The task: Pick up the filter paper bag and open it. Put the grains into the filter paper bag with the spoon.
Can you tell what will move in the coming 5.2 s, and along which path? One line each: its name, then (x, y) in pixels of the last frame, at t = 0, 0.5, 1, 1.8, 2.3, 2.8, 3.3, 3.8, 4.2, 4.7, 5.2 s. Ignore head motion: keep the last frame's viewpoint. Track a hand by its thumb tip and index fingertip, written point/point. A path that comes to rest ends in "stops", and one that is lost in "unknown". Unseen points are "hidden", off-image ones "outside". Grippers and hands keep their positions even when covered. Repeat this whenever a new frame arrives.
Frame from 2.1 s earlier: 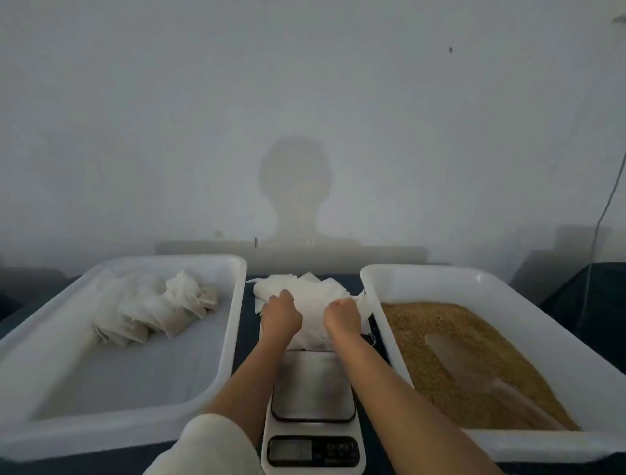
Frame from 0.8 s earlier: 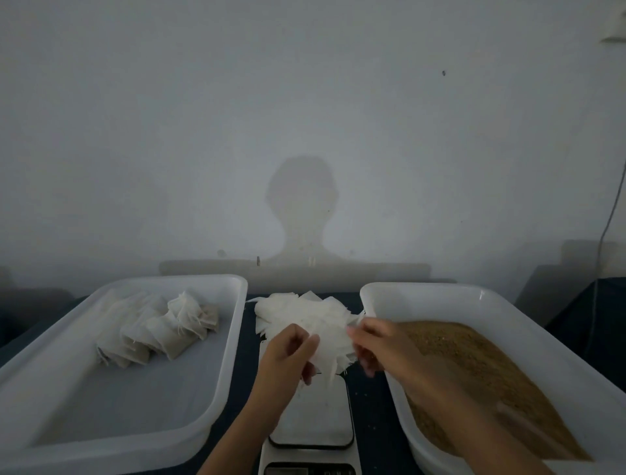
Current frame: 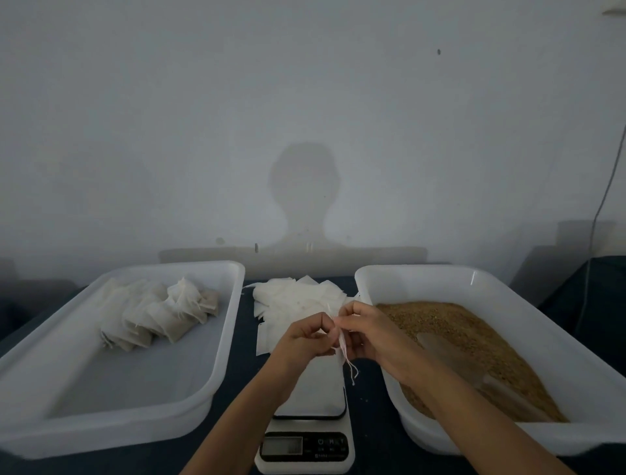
white filter paper bag: (341, 345) (366, 328) (429, 339) (417, 329) (411, 340) (412, 342) (417, 346) (415, 352) (413, 352) (413, 353) (412, 319)
clear plastic scoop: (474, 373) (474, 373) (474, 373) (491, 357) (468, 379) (498, 349) (503, 331) (499, 330) (497, 329) (496, 329) (498, 334)
left hand: (336, 331)/(341, 342) (354, 326)/(351, 325) (440, 325)/(428, 332) (414, 326)/(407, 323) (408, 330)/(402, 322) (409, 321)/(406, 317) (432, 341)/(423, 331) (435, 354)/(426, 343) (434, 354)/(424, 345) (431, 350)/(422, 343) (409, 296)/(407, 300)
right hand: (331, 319)/(336, 323) (380, 325)/(377, 310) (449, 320)/(441, 317) (498, 356)/(495, 348) (474, 383)/(472, 373) (525, 358)/(524, 348) (530, 341)/(537, 334) (512, 325)/(513, 312) (512, 326)/(513, 313) (514, 327)/(516, 314) (512, 348)/(519, 347)

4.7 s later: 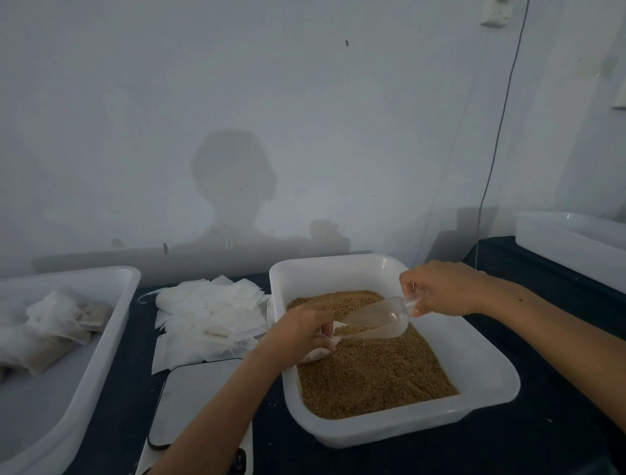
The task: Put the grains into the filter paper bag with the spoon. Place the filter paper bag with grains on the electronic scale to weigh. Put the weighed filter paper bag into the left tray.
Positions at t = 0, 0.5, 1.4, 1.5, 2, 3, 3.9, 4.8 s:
white filter paper bag: (319, 349) (315, 314) (206, 337) (186, 347) (202, 373) (205, 381) (218, 377) outside
clear plastic scoop: (391, 315) (397, 318) (376, 360) stops
left hand: (337, 343)/(327, 337) (313, 291)/(310, 295) (204, 302)/(196, 308) (178, 314)/(172, 319) (194, 365)/(188, 368) (166, 355)/(165, 343) (210, 353)/(201, 345) outside
right hand: (406, 312)/(408, 299) (407, 331)/(413, 329) (216, 330)/(222, 315) (201, 337)/(207, 336) (220, 351)/(216, 361) (252, 346)/(239, 328) (233, 351)/(238, 341) outside

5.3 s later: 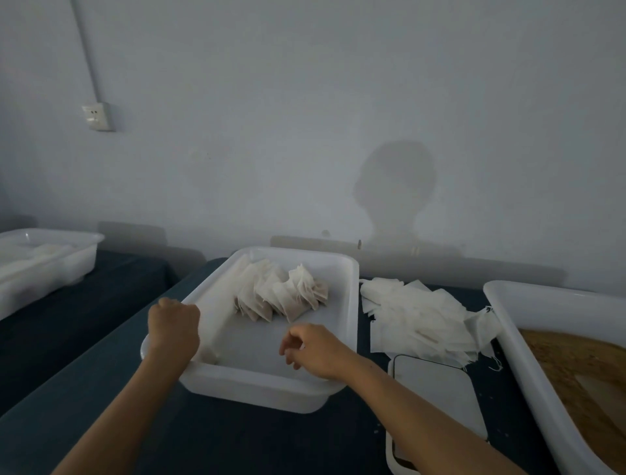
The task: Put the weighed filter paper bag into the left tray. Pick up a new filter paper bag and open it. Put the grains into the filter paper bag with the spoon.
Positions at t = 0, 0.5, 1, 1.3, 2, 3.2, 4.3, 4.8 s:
white filter paper bag: (203, 345) (194, 355) stops
white filter paper bag: hidden hidden hidden hidden (466, 330) (482, 344) (613, 351) (593, 373)
clear plastic scoop: (608, 400) (608, 400) (608, 400) (608, 400) (608, 400) (608, 400) (608, 400) outside
left hand: (190, 325)/(186, 318) (288, 293)/(286, 288) (398, 315)/(391, 314) (398, 318)/(391, 316) (453, 320)/(456, 320) (478, 321)/(488, 336) outside/(610, 332) (605, 366)/(603, 365)
right hand: (287, 348)/(280, 352) (409, 285)/(399, 286) (434, 298)/(427, 299) (439, 289)/(449, 297) (486, 306)/(487, 319) (480, 317)/(474, 334) outside outside

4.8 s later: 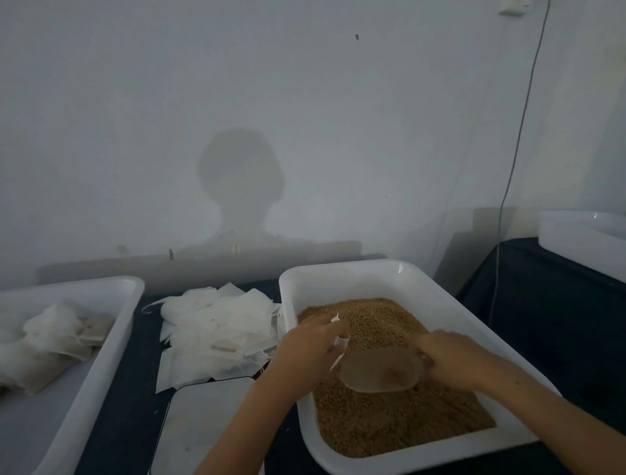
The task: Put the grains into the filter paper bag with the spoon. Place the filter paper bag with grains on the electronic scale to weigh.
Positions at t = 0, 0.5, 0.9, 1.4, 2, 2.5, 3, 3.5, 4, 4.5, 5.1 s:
white filter paper bag: (339, 343) (334, 341) (333, 346) (348, 362) (342, 370) (339, 376) (342, 345) (273, 326) (191, 374) (203, 394) (204, 404)
clear plastic scoop: (403, 366) (389, 404) (419, 357) (424, 330) (416, 325) (419, 328) (427, 316) (396, 379) (374, 399) stops
left hand: (345, 334)/(347, 332) (340, 337)/(343, 336) (340, 345)/(343, 343) (362, 362)/(356, 353) (364, 365)/(360, 358) (361, 361)/(358, 354) (335, 322)/(331, 329) (267, 299)/(258, 309) (193, 342)/(183, 350) (184, 366)/(186, 351) (151, 364)/(157, 350)
right hand: (417, 362)/(415, 364) (400, 389)/(389, 391) (441, 368)/(429, 363) (442, 333)/(452, 335) (438, 320)/(439, 320) (439, 325)/(442, 323) (444, 342)/(443, 335) (412, 382)/(413, 389) (211, 349)/(216, 337) (222, 364)/(227, 361) (248, 340)/(234, 339)

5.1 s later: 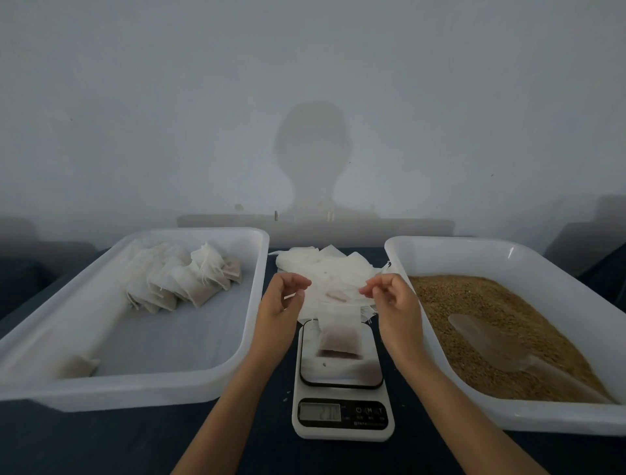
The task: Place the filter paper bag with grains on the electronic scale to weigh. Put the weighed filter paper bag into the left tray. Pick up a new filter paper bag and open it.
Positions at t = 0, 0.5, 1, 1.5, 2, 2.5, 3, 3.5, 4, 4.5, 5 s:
white filter paper bag: (339, 333) (339, 333) (341, 330) (305, 281) (119, 330) (86, 354) (85, 368) stops
white filter paper bag: hidden hidden hidden hidden hidden hidden hidden hidden (343, 249) (378, 288) (410, 278)
left hand: (299, 294)/(306, 284) (298, 298)/(308, 289) (340, 303)/(325, 292) (295, 256)/(287, 267) (104, 310)/(103, 303) (59, 335)/(63, 332) (218, 260)/(215, 256) (241, 263)/(241, 262) (329, 247)/(319, 245) (337, 269)/(344, 288) (420, 262)/(413, 275)
right hand: (377, 288)/(367, 285) (387, 294)/(375, 290) (352, 305)/(360, 296) (320, 260)/(320, 247) (258, 297)/(246, 299) (235, 312)/(221, 319) (347, 256)/(339, 257) (363, 257)/(360, 262) (359, 245)/(344, 248) (400, 279)/(404, 299) (413, 260)/(399, 285)

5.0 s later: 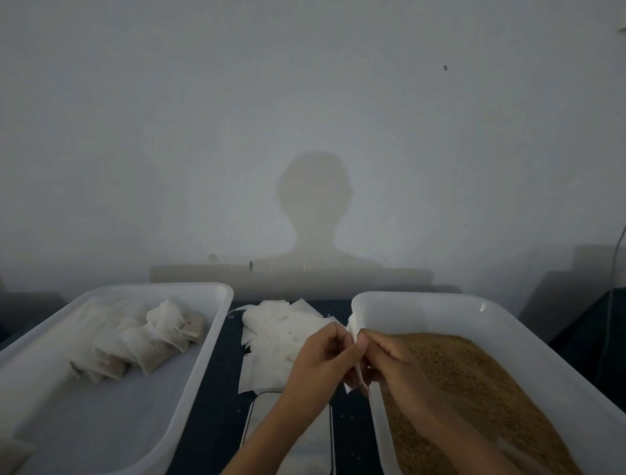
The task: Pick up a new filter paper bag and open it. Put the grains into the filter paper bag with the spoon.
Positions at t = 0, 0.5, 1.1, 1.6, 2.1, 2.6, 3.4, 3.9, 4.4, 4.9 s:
white filter paper bag: (354, 355) (347, 376) (346, 385) (383, 365) (406, 372) (402, 369) (409, 399) (415, 404) (409, 411) (410, 412)
clear plastic scoop: (499, 443) (499, 443) (499, 443) (499, 443) (485, 434) (514, 419) (505, 432) (512, 383) (496, 371) (494, 366)
left hand: (363, 337)/(358, 351) (352, 357)/(352, 369) (344, 369)/(337, 382) (400, 379)/(383, 369) (419, 367)/(409, 356) (409, 350)/(408, 352) (416, 376)/(419, 373) (431, 395)/(424, 390) (429, 397)/(420, 396) (428, 396)/(419, 394)
right hand: (356, 334)/(346, 360) (349, 345)/(339, 376) (352, 363)/(342, 392) (398, 356)/(397, 385) (485, 449)/(484, 428) (520, 403)/(510, 401) (526, 436)/(512, 425) (526, 378)/(519, 375) (506, 357)/(487, 341) (510, 351)/(489, 337)

